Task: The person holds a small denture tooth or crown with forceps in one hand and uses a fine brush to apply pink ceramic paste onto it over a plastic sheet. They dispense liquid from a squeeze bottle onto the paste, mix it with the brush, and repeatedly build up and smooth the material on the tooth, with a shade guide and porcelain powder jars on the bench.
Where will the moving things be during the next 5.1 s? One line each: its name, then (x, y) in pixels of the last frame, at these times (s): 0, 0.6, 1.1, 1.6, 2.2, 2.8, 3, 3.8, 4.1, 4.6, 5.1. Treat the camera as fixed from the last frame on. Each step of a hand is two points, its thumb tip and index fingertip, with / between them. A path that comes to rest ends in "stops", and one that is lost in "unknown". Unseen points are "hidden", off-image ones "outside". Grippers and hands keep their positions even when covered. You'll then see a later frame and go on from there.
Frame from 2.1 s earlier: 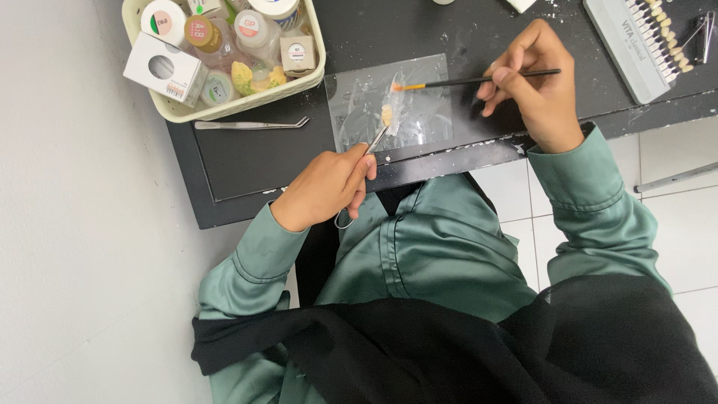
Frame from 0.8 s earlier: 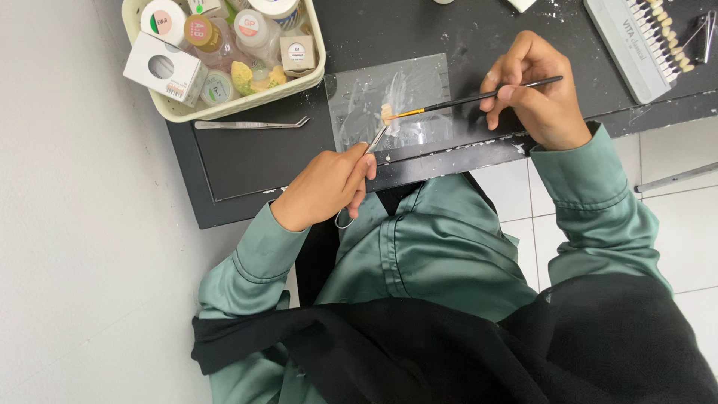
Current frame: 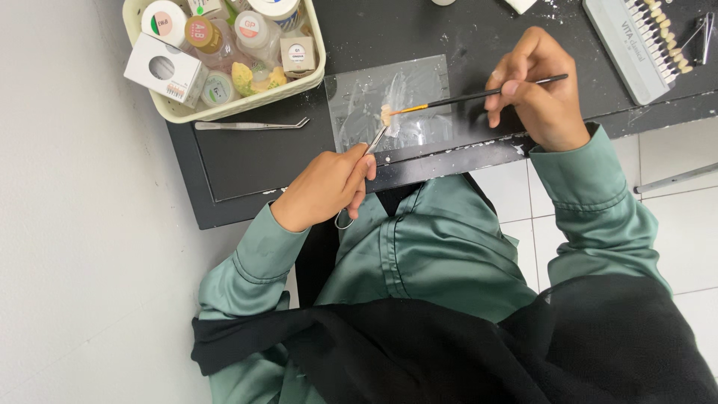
fine black-handled brush: (478, 95) (489, 89) (479, 101) (476, 111) (474, 113) (474, 112) (472, 103) (462, 124) (467, 113) (466, 103) (465, 110)
right hand: (507, 82)/(525, 79) (513, 74)/(531, 72) (499, 89)/(516, 90) (496, 97)/(513, 98) (493, 98)/(509, 100) (490, 99)/(509, 100) (493, 91)/(509, 90) (479, 114)/(495, 110) (485, 101)/(500, 99) (483, 94)/(501, 97) (482, 102)/(499, 100)

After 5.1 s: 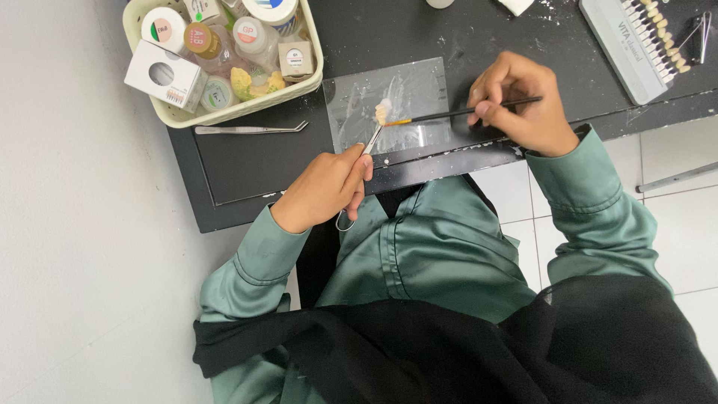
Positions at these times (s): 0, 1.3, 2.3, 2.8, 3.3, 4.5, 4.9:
fine black-handled brush: (463, 111) (478, 94) (486, 105) (479, 56) (488, 80) (465, 92) (456, 84)
right hand: (481, 104)/(498, 101) (498, 85)/(519, 89) (503, 96)/(524, 100) (509, 65)/(517, 65) (535, 59)/(513, 74) (492, 78)/(480, 82) (488, 74)/(475, 75)

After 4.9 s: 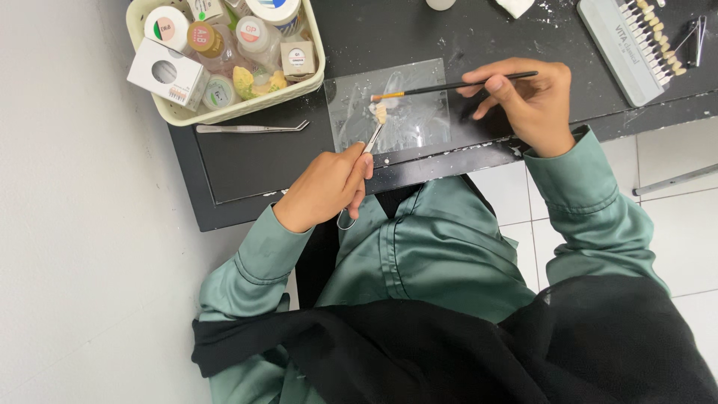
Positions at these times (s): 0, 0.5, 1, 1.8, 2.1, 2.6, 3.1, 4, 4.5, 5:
fine black-handled brush: (455, 85) (478, 78) (471, 88) (470, 89) (470, 90) (473, 94) stops
right hand: (488, 75)/(474, 76) (529, 55)/(508, 76) (511, 64)/(501, 72) (509, 67)/(501, 73) (509, 69)/(502, 72) (512, 76)/(510, 73) (512, 76)/(511, 72) (511, 79)/(507, 82) stops

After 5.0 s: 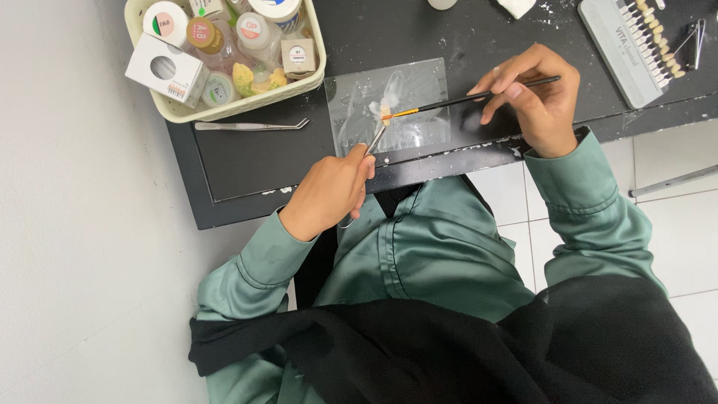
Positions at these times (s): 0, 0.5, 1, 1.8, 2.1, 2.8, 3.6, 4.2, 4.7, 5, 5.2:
fine black-handled brush: (472, 98) (473, 96) (469, 97) (472, 96) (473, 98) (489, 76) (468, 84) (462, 70) (471, 82) stops
right hand: (509, 81)/(506, 85) (512, 81)/(507, 87) (507, 83)/(504, 88) (511, 82)/(506, 88) (512, 81)/(507, 85) (548, 55)/(526, 69) (515, 69)/(497, 74) (516, 56)/(493, 64) (535, 55)/(515, 75) (530, 56)/(509, 76) (527, 58)/(508, 77)

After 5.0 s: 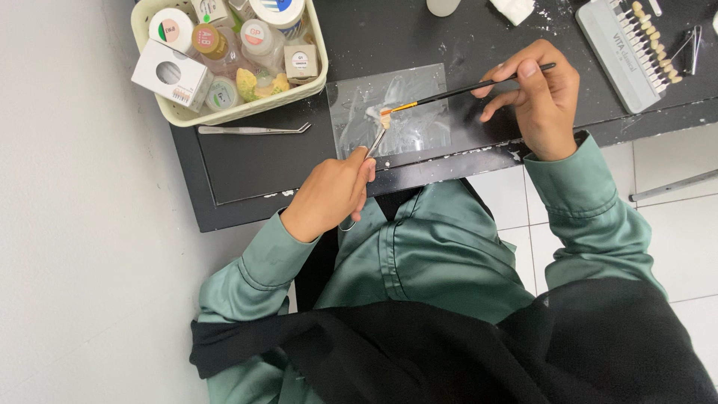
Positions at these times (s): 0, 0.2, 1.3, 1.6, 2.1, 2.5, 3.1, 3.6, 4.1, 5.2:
fine black-handled brush: (469, 89) (468, 89) (471, 91) (470, 92) (459, 74) (450, 95) (466, 77) (461, 94) (473, 88) (470, 87)
right hand: (529, 62)/(508, 81) (526, 63)/(507, 82) (529, 66)/(510, 81) (532, 65)/(513, 80) (510, 60)/(494, 71) (497, 68)/(480, 80) (520, 48)/(496, 64) (504, 56)/(489, 75) (533, 47)/(504, 75) (530, 55)/(501, 77)

